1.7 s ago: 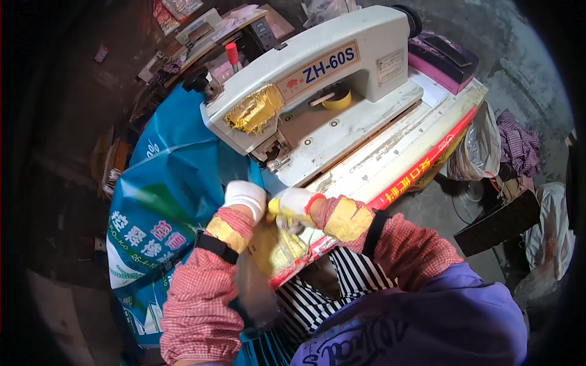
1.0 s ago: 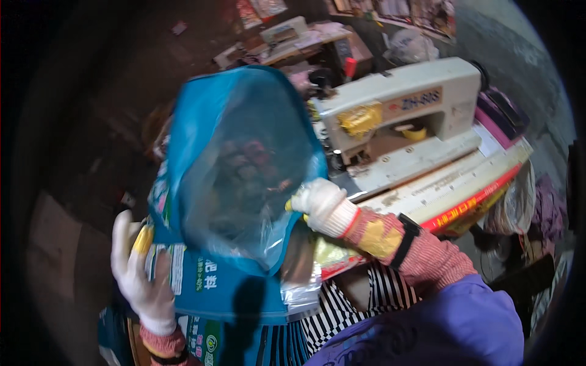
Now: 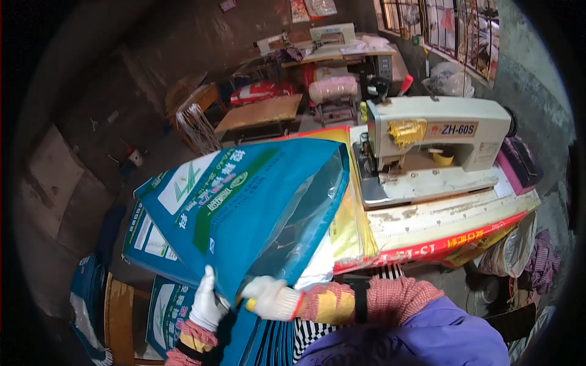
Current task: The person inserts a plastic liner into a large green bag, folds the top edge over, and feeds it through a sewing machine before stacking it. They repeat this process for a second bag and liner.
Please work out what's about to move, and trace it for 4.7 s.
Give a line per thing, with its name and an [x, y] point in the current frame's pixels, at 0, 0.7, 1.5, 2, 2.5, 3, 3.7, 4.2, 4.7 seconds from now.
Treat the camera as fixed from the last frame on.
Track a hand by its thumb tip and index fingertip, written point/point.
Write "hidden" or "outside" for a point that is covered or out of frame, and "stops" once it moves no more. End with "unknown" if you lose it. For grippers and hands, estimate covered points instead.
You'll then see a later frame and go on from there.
teal fertilizer bag with clear liner: [243, 206] [227, 261] [248, 297] [189, 324] [150, 347] [188, 336] [210, 303] stops
teal fertilizer bag with clear liner: [154, 242] [154, 242] [154, 242] [154, 242] [154, 242] [154, 242] [240, 221] [239, 216] [246, 214]
left hand: [211, 271]/[229, 267] [230, 357]/outside [228, 352]/outside [195, 340]/[196, 338] outside outside [299, 253]/[289, 242] [285, 223]/[283, 228] [203, 206]/[207, 211]
right hand: [253, 301]/[246, 295] [302, 252]/[302, 246] [343, 234]/[331, 211] [340, 244]/[325, 229] [240, 301]/[245, 297] [284, 298]/[287, 294] [299, 301]/[298, 296] [300, 232]/[304, 231] [307, 247]/[312, 241]

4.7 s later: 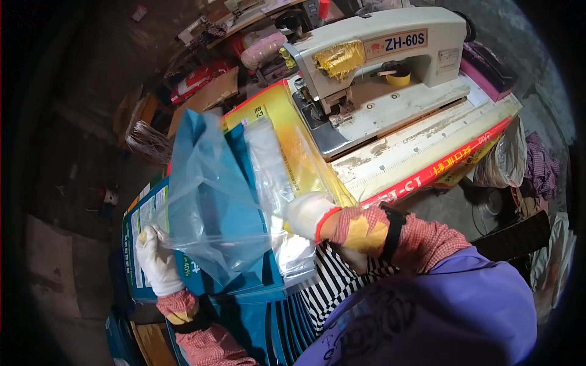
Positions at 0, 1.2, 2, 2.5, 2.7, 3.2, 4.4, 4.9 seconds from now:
teal fertilizer bag with clear liner: [206, 215] [216, 249] [230, 249] [216, 233] [269, 227] [259, 233] [325, 215] [321, 210]
left hand: [159, 229]/[165, 231] [302, 354]/[295, 358] [222, 177]/[227, 166] [194, 47]/[190, 46] [206, 57]/[204, 57] [225, 57]/[224, 60] [287, 117]/[296, 108] [289, 136]/[294, 134]
right hand: [279, 225]/[284, 215] [220, 158]/[224, 157] [216, 258]/[214, 233] unknown

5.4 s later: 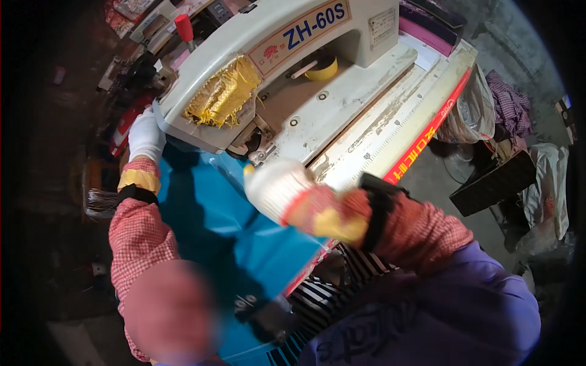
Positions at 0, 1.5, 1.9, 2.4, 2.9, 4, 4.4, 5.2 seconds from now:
teal fertilizer bag with clear liner: [224, 238] [182, 221] [196, 218] [199, 240] [206, 258] [177, 224] [188, 255] [208, 240]
left hand: [164, 119]/[164, 110] [282, 272]/[295, 268] [312, 269]/[258, 266] outside [352, 326]/[338, 323] [287, 312]/[266, 304] [311, 357]/[306, 352] [355, 313]/[347, 314]
right hand: [264, 187]/[267, 184] [249, 178]/[248, 177] [248, 179]/[250, 177] [238, 188]/[238, 184] [289, 279]/[280, 266] [262, 207]/[261, 190] [267, 180]/[273, 181] [250, 183]/[245, 189]

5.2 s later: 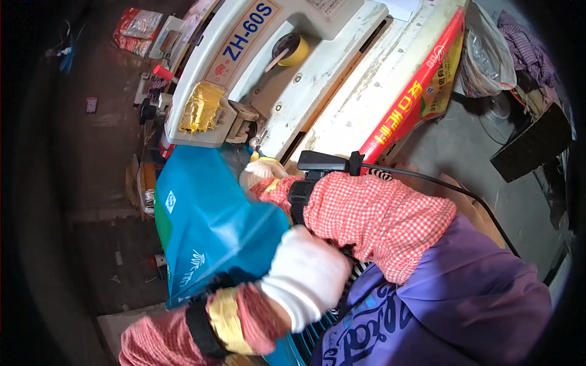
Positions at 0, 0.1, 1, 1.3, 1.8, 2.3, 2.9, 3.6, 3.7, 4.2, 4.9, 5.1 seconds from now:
teal fertilizer bag with clear liner: [211, 224] [196, 239] [205, 201] [204, 227] [202, 239] [202, 240] [203, 243] [200, 239] [199, 236] [212, 241] [197, 235] [195, 224]
left hand: [318, 281]/[313, 282] [302, 271]/[298, 271] [211, 246]/[200, 241] [330, 262]/[316, 266] [261, 215]/[242, 205] [237, 214]/[232, 215] [236, 213]/[237, 216] [248, 220]/[247, 202] [251, 208]/[231, 188] [262, 192]/[259, 194] [303, 269]/[278, 265] [276, 220]/[267, 219]
right hand: [254, 173]/[250, 179] [242, 175]/[246, 179] [255, 189]/[261, 182] [261, 192]/[265, 191] [282, 209]/[279, 178] [266, 178]/[259, 156] [246, 189]/[243, 190] [275, 214]/[279, 217] [277, 216]/[279, 217] [270, 199]/[283, 205] [267, 191]/[280, 194] [273, 197]/[279, 194]

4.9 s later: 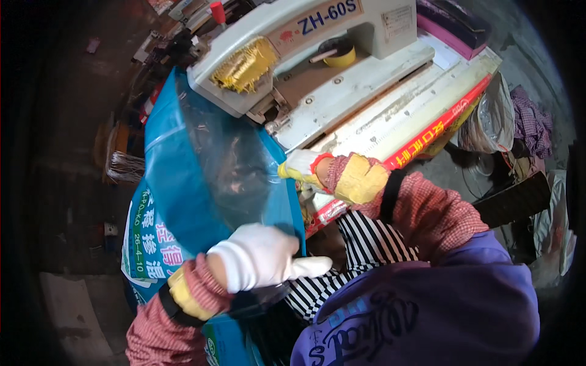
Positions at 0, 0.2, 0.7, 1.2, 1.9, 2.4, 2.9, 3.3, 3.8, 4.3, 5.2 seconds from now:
teal fertilizer bag with clear liner: [188, 197] [179, 180] [136, 201] [80, 285] [171, 284] [177, 340] [189, 285] [166, 304] [148, 257] [154, 296] [143, 347]
left hand: [320, 267]/[280, 257] [287, 207]/[274, 204] [233, 222]/[231, 220] [159, 286]/[122, 260] [184, 336]/[183, 333] [180, 323]/[175, 321] [192, 344]/[191, 346] [185, 226]/[186, 215] [213, 169]/[211, 182] [258, 296]/[245, 285] [262, 354]/[252, 345]
right hand: [279, 176]/[288, 184] [282, 184]/[287, 183] [266, 181]/[250, 153] [220, 230]/[212, 219] [245, 311]/[227, 301] [187, 323]/[184, 318] [270, 224]/[262, 205] [277, 236]/[268, 224] [279, 269]/[275, 254] [231, 222]/[229, 211] [240, 266]/[233, 262]

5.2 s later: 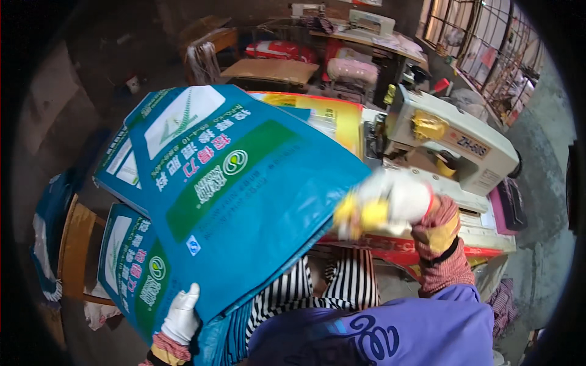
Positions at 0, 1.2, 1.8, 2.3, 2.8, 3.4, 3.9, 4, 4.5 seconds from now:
teal fertilizer bag with clear liner: [224, 183] [132, 291] [160, 265] [210, 235] stops
teal fertilizer bag with clear liner: [124, 165] [124, 165] [124, 165] [267, 159] [267, 148] [251, 161] [241, 157] [242, 169] [252, 171]
left hand: [197, 303]/[202, 287] [217, 356]/[214, 353] [202, 344]/[191, 350] [287, 224]/[277, 219] [293, 184]/[286, 190] [211, 116]/[218, 121] [221, 143]/[214, 148] [201, 138]/[192, 140] [241, 321]/[245, 316]
right hand: [351, 216]/[334, 210] [240, 256]/[245, 251] [251, 259]/[252, 254] [286, 271]/[283, 266] [299, 191]/[302, 187] [295, 198]/[304, 196] [229, 230]/[227, 223] [256, 150]/[264, 148] [307, 116]/[287, 125]

